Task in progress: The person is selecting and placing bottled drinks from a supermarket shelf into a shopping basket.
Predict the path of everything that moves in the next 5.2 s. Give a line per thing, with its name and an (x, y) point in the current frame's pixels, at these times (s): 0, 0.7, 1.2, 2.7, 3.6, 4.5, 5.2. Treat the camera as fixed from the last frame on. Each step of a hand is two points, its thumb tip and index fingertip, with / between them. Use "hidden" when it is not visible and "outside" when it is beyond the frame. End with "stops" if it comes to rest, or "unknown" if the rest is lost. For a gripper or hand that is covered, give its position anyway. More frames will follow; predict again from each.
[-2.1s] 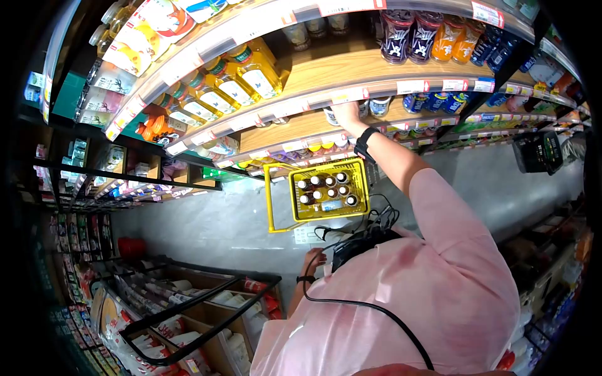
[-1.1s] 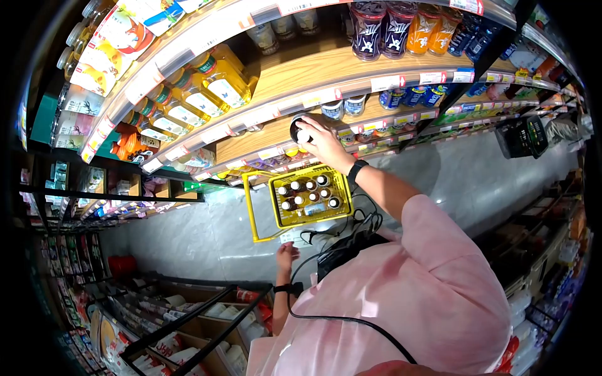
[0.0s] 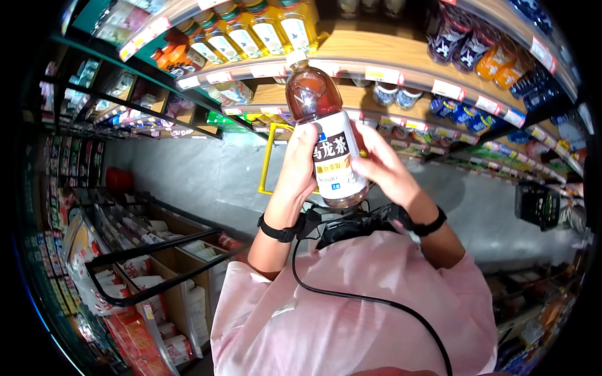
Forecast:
dark oolong tea bottle: (325, 136) (317, 128) (313, 158) (364, 92) (357, 92) stops
yellow tea bottle with green neck band: (295, 26) (295, 26) (295, 26) (295, 26) (295, 26) (295, 26) (279, 34)
left hand: (309, 121)/(332, 114) (264, 104)/(313, 90) (280, 143)/(296, 133) (378, 85)/(363, 77) (297, 209)/(299, 216) (257, 210)/(261, 211) (227, 169)/(232, 171)
right hand: (354, 159)/(352, 121) (350, 187)/(347, 131) (356, 203)/(349, 152) (397, 230)/(396, 232) (379, 215)/(382, 216) (288, 22)/(310, 4) (246, 59)/(268, 14)

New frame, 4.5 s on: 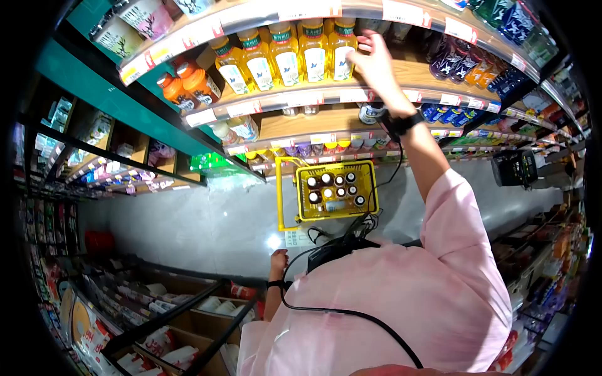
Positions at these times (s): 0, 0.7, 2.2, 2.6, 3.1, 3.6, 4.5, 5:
yellow tea bottle with green neck band: (343, 55) (388, 64) (282, 174) (287, 157) (389, 78) (349, 51) (366, 58) (366, 58)
yellow tea bottle with green neck band: (314, 55) (314, 55) (314, 55) (314, 55) (314, 55) (314, 55) (316, 55) (324, 75)
left hand: (284, 247)/(288, 247) (260, 209)/(264, 211) (247, 204)/(289, 172) (317, 193)/(296, 163) (327, 181)/(320, 153) (271, 241)/(271, 240) (283, 253)/(286, 253) (263, 217)/(266, 214)
right hand: (356, 48)/(367, 33) (374, 83)/(393, 44) (293, 166)/(291, 93) (315, 150)/(317, 105) (386, 81)/(392, 68) (342, 53)/(355, 29) (299, 30)/(308, 34) (313, 84)/(322, 58)

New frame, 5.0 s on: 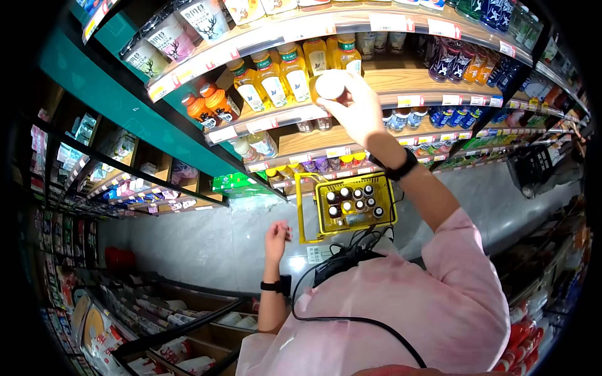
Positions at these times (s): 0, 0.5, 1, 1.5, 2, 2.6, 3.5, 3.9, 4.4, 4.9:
yellow tea bottle with green neck band: (349, 58) (349, 58) (349, 58) (349, 58) (349, 58) (349, 58) (349, 58) (349, 58) (364, 56) (348, 62)
yellow tea bottle with green neck band: (328, 88) (322, 137) (324, 139) (341, 131) (347, 165) (335, 76) (320, 70) stops
left hand: (285, 227)/(288, 224) (299, 204)/(332, 168) (302, 194)/(326, 162) (353, 177)/(311, 157) (315, 188)/(340, 168) (307, 197)/(321, 192) (295, 262)/(300, 262) (295, 182)/(296, 182) (324, 39)/(315, 37) (329, 58)/(313, 43)
right hand: (319, 95)/(323, 73) (327, 85)/(320, 82) (344, 75)/(323, 71) (359, 131)/(351, 101) (357, 163)/(344, 134) (337, 83)/(342, 60) (312, 53)/(322, 60) (360, 69)/(371, 46) (344, 75)/(358, 62) (347, 74)/(351, 58)

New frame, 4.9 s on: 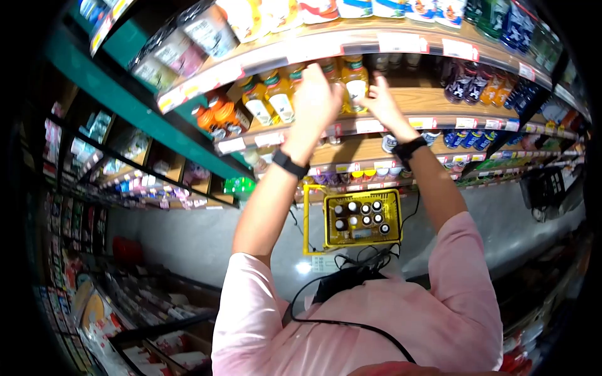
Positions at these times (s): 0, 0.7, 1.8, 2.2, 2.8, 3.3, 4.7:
yellow tea bottle with green neck band: (297, 83) (299, 101) (295, 195) (287, 197) (301, 218) (307, 178) (299, 100)
left hand: (335, 80)/(319, 63) (296, 252)/(296, 251) (285, 216)/(294, 193) (278, 221)/(287, 198) (285, 247)/(322, 220) (315, 205)/(287, 177) (298, 280)/(302, 282)
right hand: (357, 94)/(362, 77) (283, 76)/(299, 72) (290, 163)/(288, 124) (277, 170)/(276, 130) (295, 193)/(279, 146) (305, 171)/(309, 148) (289, 79)/(302, 72)

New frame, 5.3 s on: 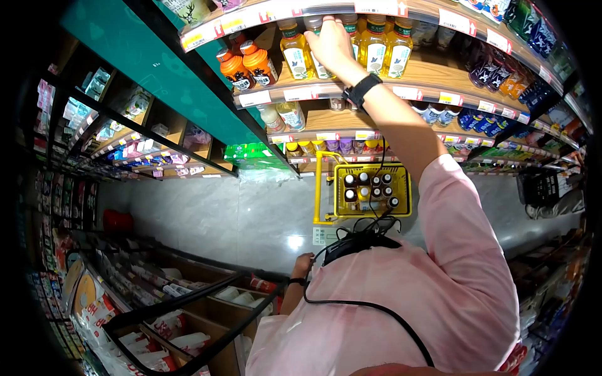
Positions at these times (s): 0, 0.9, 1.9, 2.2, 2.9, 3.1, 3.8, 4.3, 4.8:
yellow tea bottle with green neck band: (318, 55) (363, 143) (366, 143) (353, 168) (334, 110) (334, 61) (320, 56) stops
left hand: (313, 256)/(314, 252) (311, 162)/(363, 163) (363, 189)/(366, 158) (367, 208)/(364, 172) (323, 168)/(310, 151) (312, 204)/(310, 199) (310, 247)/(312, 249) (307, 250)/(310, 252) (310, 246)/(312, 248)
right hand: (308, 33)/(325, 21) (410, 109)/(379, 80) (384, 105)/(377, 92) (368, 127)/(350, 111) (342, 93)/(348, 65) (340, 51)/(353, 26) (307, 28)/(319, 25) (312, 57)/(314, 21) (270, 37)/(289, 39)

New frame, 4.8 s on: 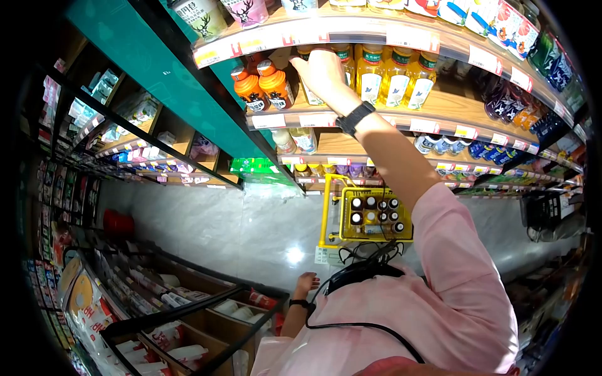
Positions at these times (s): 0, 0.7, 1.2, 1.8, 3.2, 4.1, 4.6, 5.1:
yellow tea bottle with green neck band: (309, 85) (381, 208) (403, 187) (385, 225) (316, 81) (309, 85) (309, 83) hidden
left hand: (314, 270)/(316, 271) (315, 200)/(371, 207) (403, 249)/(399, 184) (364, 202)/(359, 168) (312, 51)/(297, 50) (317, 50)/(294, 55) (319, 49)/(296, 57) unknown
right hand: (291, 61)/(310, 64) (426, 209)/(420, 176) (438, 183)/(438, 137) (414, 222)/(370, 188) (412, 92)/(418, 90) (410, 90)/(435, 71) (412, 92)/(433, 71) (408, 87)/(416, 64)

